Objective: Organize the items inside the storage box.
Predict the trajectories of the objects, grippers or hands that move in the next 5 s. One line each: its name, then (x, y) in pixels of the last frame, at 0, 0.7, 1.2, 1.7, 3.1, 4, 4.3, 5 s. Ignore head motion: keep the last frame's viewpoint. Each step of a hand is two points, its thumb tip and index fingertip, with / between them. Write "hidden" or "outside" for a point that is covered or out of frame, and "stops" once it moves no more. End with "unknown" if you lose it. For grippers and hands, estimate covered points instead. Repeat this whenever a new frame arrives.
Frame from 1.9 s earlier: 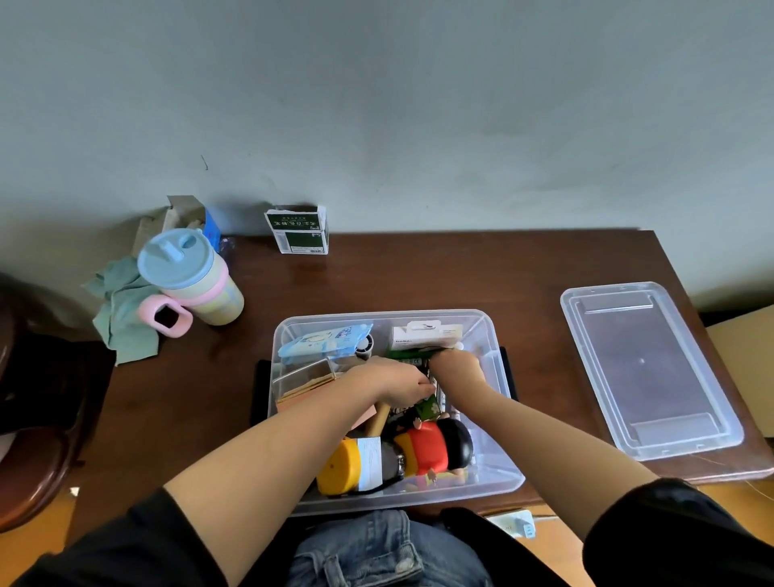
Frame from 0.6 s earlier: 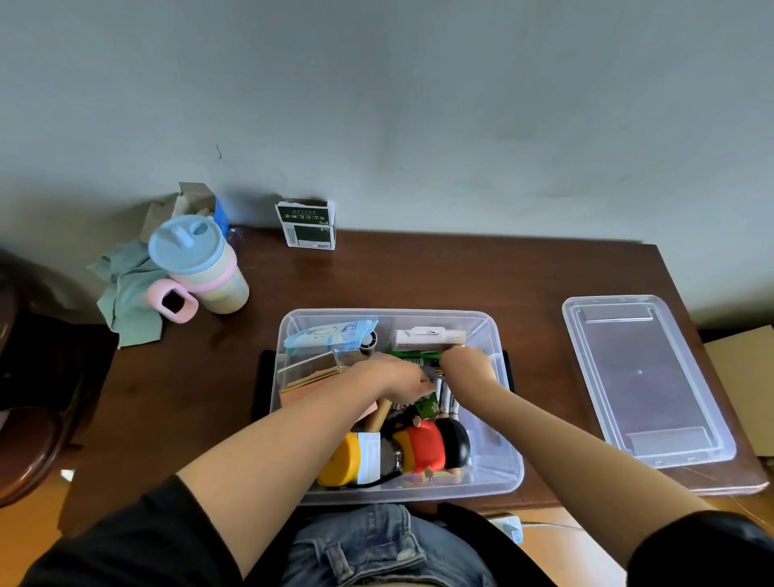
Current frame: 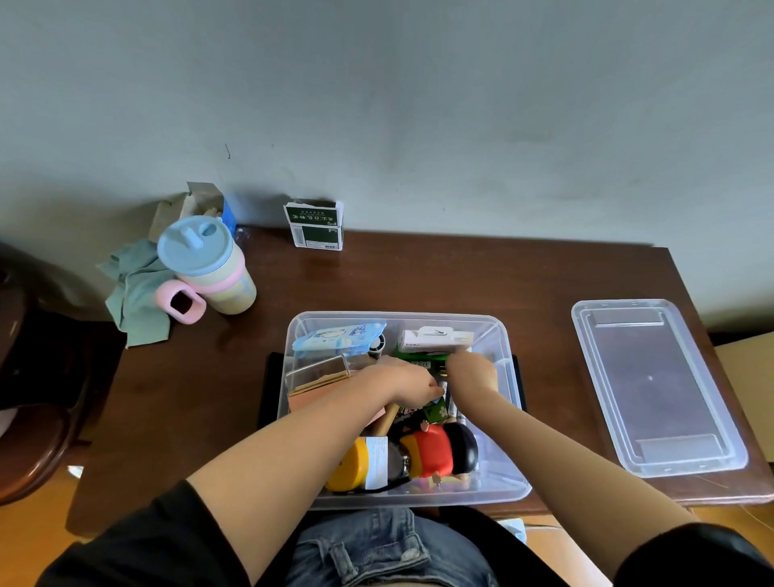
left hand: (439, 381)/(415, 397) (441, 383)/(424, 401) (441, 383)/(423, 391) (440, 383)/(423, 397) (429, 380)/(408, 376) (427, 376)/(409, 351) stops
right hand: (472, 374)/(462, 372) (465, 391)/(457, 378) (456, 387)/(449, 370) (461, 390)/(451, 388) (464, 394)/(460, 399) (447, 369)/(448, 372) (474, 388)/(465, 394) (456, 437)/(452, 425)

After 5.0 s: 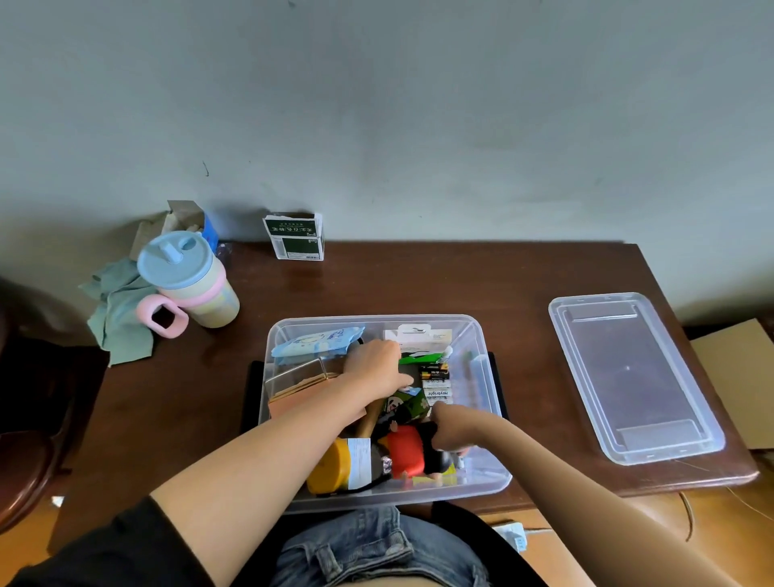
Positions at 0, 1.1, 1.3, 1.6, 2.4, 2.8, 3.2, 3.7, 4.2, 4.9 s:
cartoon boy figurine in red shirt: (412, 450) (392, 447) (388, 445) (388, 446) (386, 445) (388, 446) (387, 446) (386, 451) stops
left hand: (412, 373)/(393, 355) (434, 438)/(426, 413) (428, 435)/(429, 413) (427, 431)/(429, 409) (428, 433)/(430, 411) (428, 431)/(430, 409) (428, 433)/(430, 412) (424, 435)/(430, 415) stops
right hand: (440, 435)/(437, 424) (450, 434)/(443, 428) (445, 433)/(440, 427) (433, 424)/(437, 421) (450, 435)/(444, 430) (446, 425)/(441, 427) (446, 418)/(439, 413) (429, 410)/(426, 409) (422, 415)/(418, 410) (454, 423)/(447, 414)

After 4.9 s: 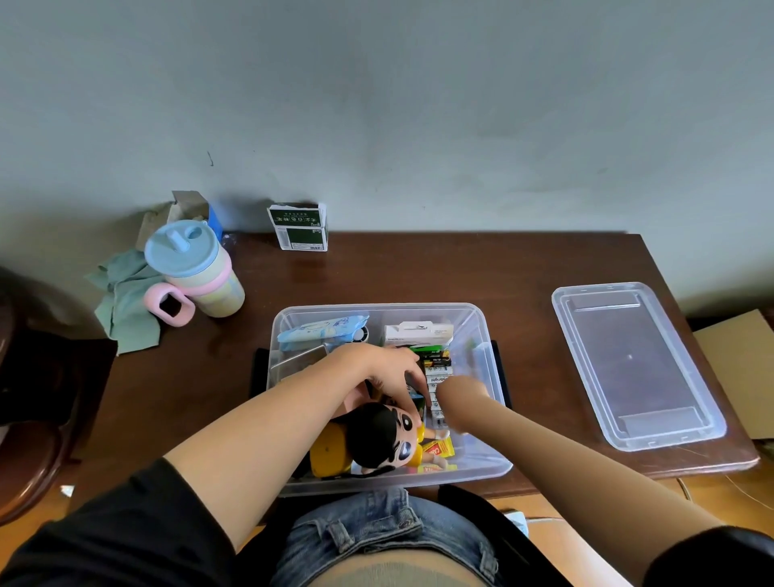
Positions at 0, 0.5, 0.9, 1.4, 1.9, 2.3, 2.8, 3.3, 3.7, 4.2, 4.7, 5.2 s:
cartoon boy figurine in red shirt: (391, 438) (391, 438) (390, 439) (378, 447) (376, 447) (369, 449) stops
yellow lip balm tube: (437, 449) (437, 449) (437, 449) (437, 449) (437, 449) (437, 449) (437, 449) (437, 449) (437, 449) (426, 455) (422, 406) (424, 457)
left hand: (426, 419)/(433, 399) (429, 415)/(434, 404) (412, 400)/(431, 403) (410, 402)/(411, 413) (413, 406)/(402, 404) (407, 409)/(400, 403) (401, 407)/(407, 383) (400, 404)/(411, 378) (400, 404)/(413, 379) (399, 404)/(413, 374) (399, 402)/(422, 380) (403, 391)/(410, 372)
right hand: (458, 410)/(451, 401) (447, 410)/(446, 406) (432, 409)/(428, 404) (408, 405)/(409, 403) (412, 407)/(418, 407) (423, 392)/(419, 385) (411, 392)/(417, 391) (452, 412)/(441, 405) (440, 416)/(435, 412) (416, 453)/(428, 438) (422, 398)/(435, 427) (429, 443)/(435, 444)

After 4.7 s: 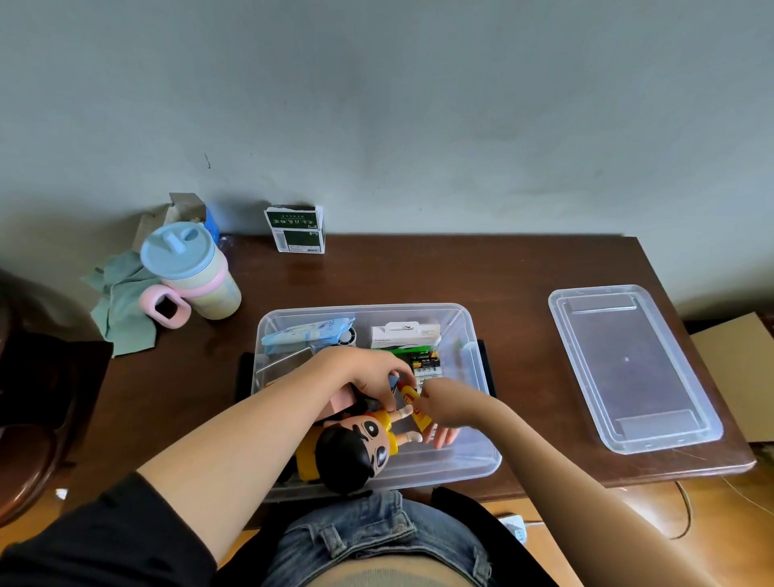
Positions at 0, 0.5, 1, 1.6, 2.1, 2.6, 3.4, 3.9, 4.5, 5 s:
cartoon boy figurine in red shirt: (363, 448) (362, 448) (364, 450) (328, 460) (335, 455) (422, 428) (381, 415) (401, 412) (399, 409) (394, 403)
orange cartoon-printed box: hidden hidden hidden (396, 411) (396, 411) (396, 411) (396, 411) (404, 434) (396, 439) (389, 436)
yellow lip balm tube: (416, 408) (418, 459) (424, 447) stops
left hand: (395, 404)/(418, 383) (399, 394)/(406, 374) (399, 391)/(405, 378) (388, 402)/(397, 352) (380, 404)/(396, 331) (380, 384)/(403, 356) (401, 428)/(405, 416) (429, 389)/(438, 393) (428, 399)/(432, 389) (429, 399)/(431, 387)
right hand: (418, 401)/(431, 429) (425, 445)/(431, 447) (427, 418)/(423, 420) (393, 384)/(388, 377) (380, 368)/(380, 365) (429, 383)/(436, 380) (446, 413)/(439, 405) (446, 432)/(437, 421) (436, 428)/(433, 437) (428, 441)/(428, 445)

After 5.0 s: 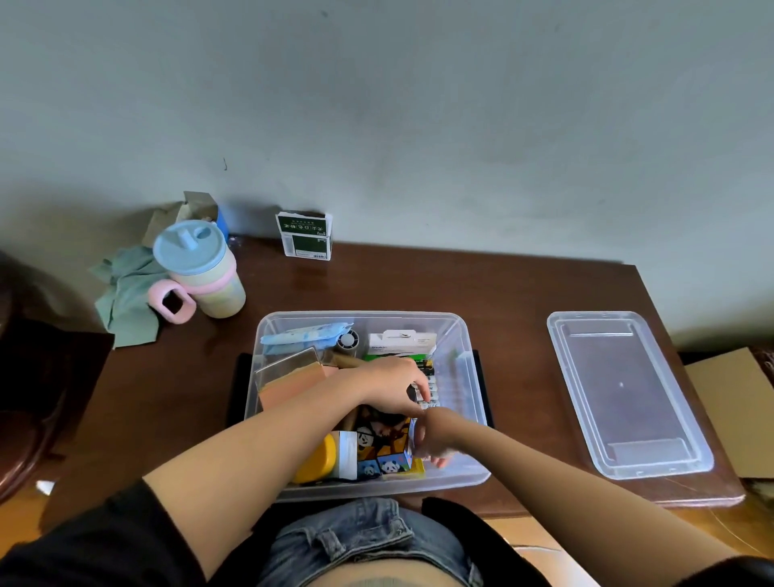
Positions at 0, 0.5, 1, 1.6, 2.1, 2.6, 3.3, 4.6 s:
cartoon boy figurine in red shirt: (393, 411) (395, 411) (401, 391) (393, 388) (408, 417) stops
pink box: (294, 386) (294, 386) (294, 386) (294, 386) (294, 386) (294, 386) (294, 386) (293, 317)
light blue wipes packet: (306, 336) (306, 336) (306, 336) (306, 336) (306, 336) (316, 333) (323, 295) hidden
wooden picture frame: (347, 363) (347, 363) (347, 363) (347, 363) (347, 363) (347, 363) (347, 363) (327, 387)
left hand: (427, 411)/(429, 399) (424, 417)/(427, 399) (425, 371)/(411, 372) (356, 328)/(370, 331) (297, 342)/(302, 314) (309, 341)/(314, 327) (308, 312)/(318, 300) (268, 304)/(264, 286)
right hand: (422, 453)/(422, 458) (432, 453)/(428, 447) (412, 399)/(404, 365) (413, 393)/(401, 363) (402, 346)/(385, 351) (388, 376)/(400, 390) (370, 352)/(362, 341) (341, 376)/(358, 376)

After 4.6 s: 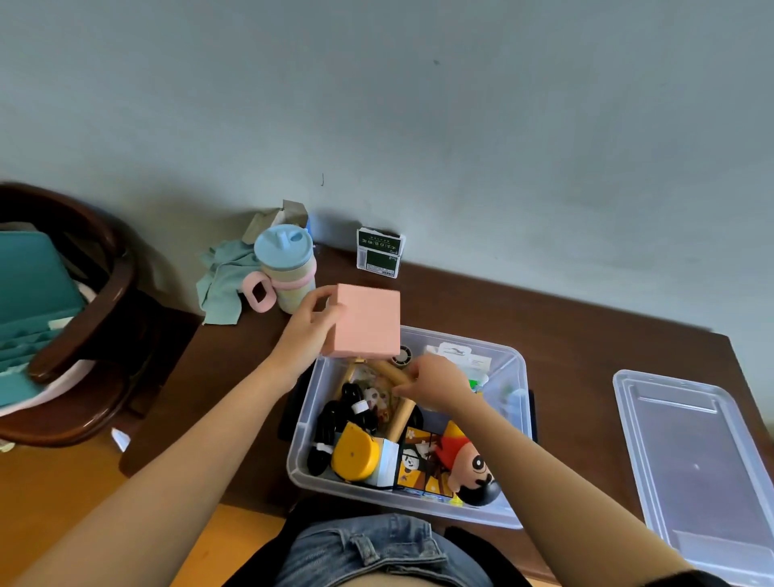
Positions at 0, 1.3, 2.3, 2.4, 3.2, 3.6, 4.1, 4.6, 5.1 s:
pink box: (364, 322) (372, 338) (363, 323) (365, 324) (359, 316) (355, 313) (371, 330) (398, 350) (406, 375)
wooden picture frame: (381, 395) (409, 398) stops
yellow round container: (356, 451) (344, 451) (366, 398) (364, 393) hidden hidden (362, 407) stops
light blue printed carton: (385, 464) (382, 478) (353, 448) (352, 441) (359, 401) (339, 393) stops
left hand: (343, 306)/(342, 290) (349, 321)/(352, 301) (329, 309)/(339, 302) (331, 310)/(340, 303) (324, 303)/(336, 298) (318, 300)/(333, 298) (345, 312)/(348, 300) (388, 322)/(383, 320) (437, 331)/(441, 334)
right hand: (394, 388)/(409, 392) (339, 469)/(338, 413) (368, 477)/(352, 410) (367, 459)/(345, 404) (343, 378)/(373, 380) (347, 360)/(364, 356) (365, 464)/(356, 452) (368, 455)/(373, 451) (465, 422)/(480, 430)

